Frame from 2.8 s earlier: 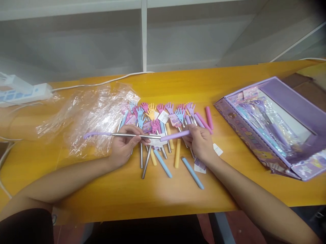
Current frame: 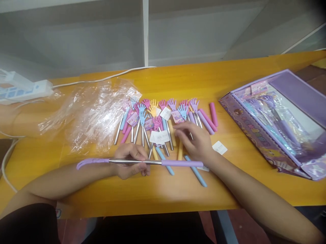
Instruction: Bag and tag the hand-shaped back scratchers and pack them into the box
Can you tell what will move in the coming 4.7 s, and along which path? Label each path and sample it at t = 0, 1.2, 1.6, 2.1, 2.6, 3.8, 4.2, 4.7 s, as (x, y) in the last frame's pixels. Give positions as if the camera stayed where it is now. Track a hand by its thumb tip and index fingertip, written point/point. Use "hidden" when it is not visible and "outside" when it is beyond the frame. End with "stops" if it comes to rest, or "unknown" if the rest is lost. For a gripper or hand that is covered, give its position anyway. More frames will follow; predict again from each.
purple hand-shaped back scratcher: (140, 162) (138, 154) (138, 145) (164, 128) (161, 136) (156, 144) (154, 148) (152, 151)
purple handle grip: (182, 163) (177, 158) (174, 144) (198, 128) (191, 134) (180, 146) (177, 150) (174, 153)
pink and white paper tag: (162, 137) (176, 126) (176, 130) stops
left hand: (144, 166)/(142, 162) (143, 154)/(142, 153) (137, 143)/(141, 143) (127, 130)/(128, 144) (131, 131)/(136, 151) (132, 134)/(132, 154) (134, 138)/(135, 158) (135, 142)/(140, 163)
right hand: (180, 131)/(174, 130) (197, 129)/(189, 114) (180, 140)/(180, 147) (208, 117)/(214, 134) (199, 121)/(195, 130) (192, 137)/(184, 142) (190, 141)/(182, 146) (188, 146)/(180, 151)

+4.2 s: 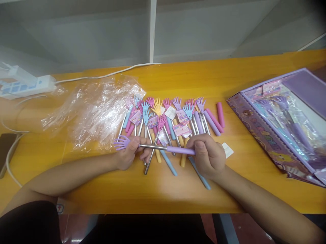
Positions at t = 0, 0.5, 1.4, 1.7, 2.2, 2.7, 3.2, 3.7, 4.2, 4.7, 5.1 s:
purple hand-shaped back scratcher: (158, 148) (156, 151) (153, 152) (146, 146) (148, 148) (145, 152) (147, 153) (158, 151) (188, 130) (197, 126) (196, 129)
purple handle grip: (182, 150) (179, 154) (172, 156) (162, 156) (158, 163) (143, 170) (147, 170) (166, 164) (186, 150) (191, 146) (195, 150)
clear plastic bag: hidden hidden hidden hidden hidden hidden hidden hidden (113, 104) (138, 94) (180, 129)
left hand: (137, 137)/(138, 157) (139, 141)/(143, 162) (141, 145)/(143, 162) (148, 148)/(147, 146) (146, 144)/(151, 148) (149, 147)/(145, 154) (153, 151)/(148, 156) (165, 159)/(163, 155) (120, 123)/(117, 104) (125, 123)/(127, 99) (163, 150)/(161, 140)
right hand: (196, 142)/(187, 147) (194, 148)/(185, 152) (187, 154)/(180, 155) (171, 160)/(169, 160) (166, 166)/(165, 166) (187, 135)/(179, 135) (186, 135)/(184, 119) (166, 175)/(157, 152) (182, 147)/(176, 143) (185, 140)/(186, 142) (185, 140)/(181, 138)

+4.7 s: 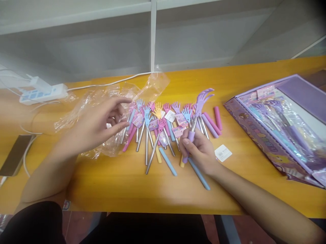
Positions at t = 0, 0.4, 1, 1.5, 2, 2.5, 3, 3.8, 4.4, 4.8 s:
purple hand-shaped back scratcher: (194, 127) (192, 130) (215, 117) (199, 121) (167, 137) (169, 135) (169, 134) (165, 138) (168, 136) (169, 135)
purple handle grip: (188, 146) (192, 149) (209, 135) (197, 143) (181, 149) (180, 145) (179, 146) (176, 147) (178, 145) (178, 144)
clear plastic bag: (140, 100) (178, 130) (199, 118) (159, 90) (137, 115) (137, 112) (137, 113) (133, 116) stops
left hand: (129, 124)/(131, 103) (162, 149)/(161, 140) (159, 159)/(166, 139) (155, 147)/(162, 127) (148, 130)/(141, 103) (146, 126)/(137, 101) (144, 123)/(141, 107) (143, 125)/(139, 125) (146, 129)/(144, 115) (147, 130)/(145, 111)
right hand: (183, 140)/(184, 142) (182, 140)/(180, 139) (202, 118)/(207, 133) (197, 131)/(181, 126) (175, 148)/(167, 136) (177, 145)/(170, 130) (178, 145)/(171, 130) (176, 147)/(169, 133) (176, 145)/(171, 132) (176, 144)/(172, 130)

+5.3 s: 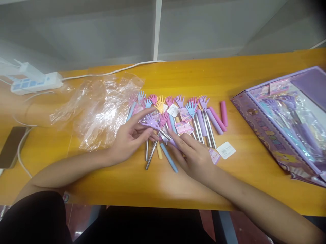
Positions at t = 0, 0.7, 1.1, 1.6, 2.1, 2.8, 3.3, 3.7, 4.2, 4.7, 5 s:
purple hand-shaped back scratcher: (165, 135) (164, 134) (163, 135) (159, 136) (153, 139) (154, 133) (156, 133) (156, 131) (153, 128) (153, 129) (156, 128)
purple handle grip: (176, 146) (174, 147) (173, 148) (169, 149) (164, 150) (159, 147) (160, 146) (160, 143) (156, 140) (157, 140) (160, 138)
clear plastic bag: (130, 110) (126, 106) (126, 107) (125, 108) (120, 114) (140, 114) (147, 122) (152, 123) (150, 121) (151, 122) (153, 122)
left hand: (153, 132)/(154, 110) (151, 126)/(146, 102) (153, 129)/(149, 106) (151, 131)/(153, 111) (154, 142)/(162, 122) (154, 142)/(164, 125) (159, 156)/(172, 142) (162, 165)/(176, 148) (162, 164)/(174, 148) (162, 165)/(173, 154) (161, 165)/(172, 154)
right hand: (173, 146)/(168, 131) (173, 149)/(167, 132) (171, 151)/(165, 132) (169, 154)/(168, 149) (168, 159)/(168, 151) (167, 168)/(165, 162) (168, 164)/(167, 159) (167, 162)/(167, 158) (167, 162)/(166, 156) (166, 169)/(157, 160) (166, 170)/(165, 162)

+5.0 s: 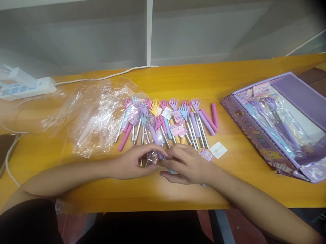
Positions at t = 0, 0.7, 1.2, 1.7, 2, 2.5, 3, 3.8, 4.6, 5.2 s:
purple hand-shaped back scratcher: (152, 131) (155, 129) (157, 128) (156, 129) (155, 128) (157, 127) (156, 130) (155, 132) (155, 132) (157, 136)
purple handle grip: (156, 141) (158, 137) (160, 137) (158, 139) (157, 138) (159, 136) (157, 142) (158, 143) (157, 145) (158, 151)
clear plastic bag: (149, 125) (152, 125) (154, 125) (154, 126) (153, 125) (155, 124) (155, 126) (155, 128) (154, 128) (156, 132)
left hand: (157, 167)/(167, 156) (158, 174)/(163, 149) (150, 151)/(160, 149) (154, 159)/(162, 154) (155, 155)/(156, 154) (155, 153)/(154, 151) (159, 163)/(158, 156) (157, 159)/(147, 161) (157, 158)/(146, 161) (158, 162)/(148, 165)
right hand: (162, 172)/(161, 164) (169, 159)/(166, 159) (167, 159)/(168, 158) (167, 161)/(167, 158) (164, 161)/(163, 154) (165, 155)/(165, 154) (162, 160)/(163, 160) (162, 155)/(166, 158) (166, 149)/(168, 148) (160, 158)/(165, 166)

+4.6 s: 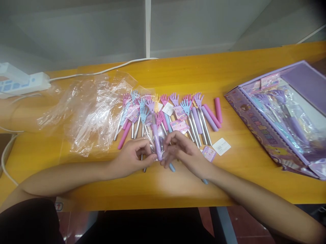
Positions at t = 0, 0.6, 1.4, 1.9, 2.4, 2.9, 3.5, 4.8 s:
purple hand-shaped back scratcher: (155, 129) (157, 133) (164, 127) (164, 127) (163, 129) (161, 138) (161, 147) (154, 174)
purple handle grip: (157, 142) (159, 149) (164, 140) (164, 138) (162, 143) (159, 154) (161, 162) (147, 190)
clear plastic bag: (154, 125) (156, 129) (163, 123) (163, 123) (163, 125) (161, 134) (161, 144) (153, 172)
left hand: (157, 156)/(146, 159) (159, 160)/(148, 163) (155, 159)/(150, 155) (155, 159)/(149, 150) (160, 157)/(150, 142) (163, 166)/(161, 154) (158, 174)/(157, 168) (156, 164)/(159, 160)
right hand: (166, 147)/(169, 146) (160, 157)/(166, 165) (166, 148)/(172, 158) (167, 148)/(173, 158) (164, 153)/(169, 161) (158, 168)/(162, 174) (160, 179)/(162, 180) (166, 163)/(164, 164)

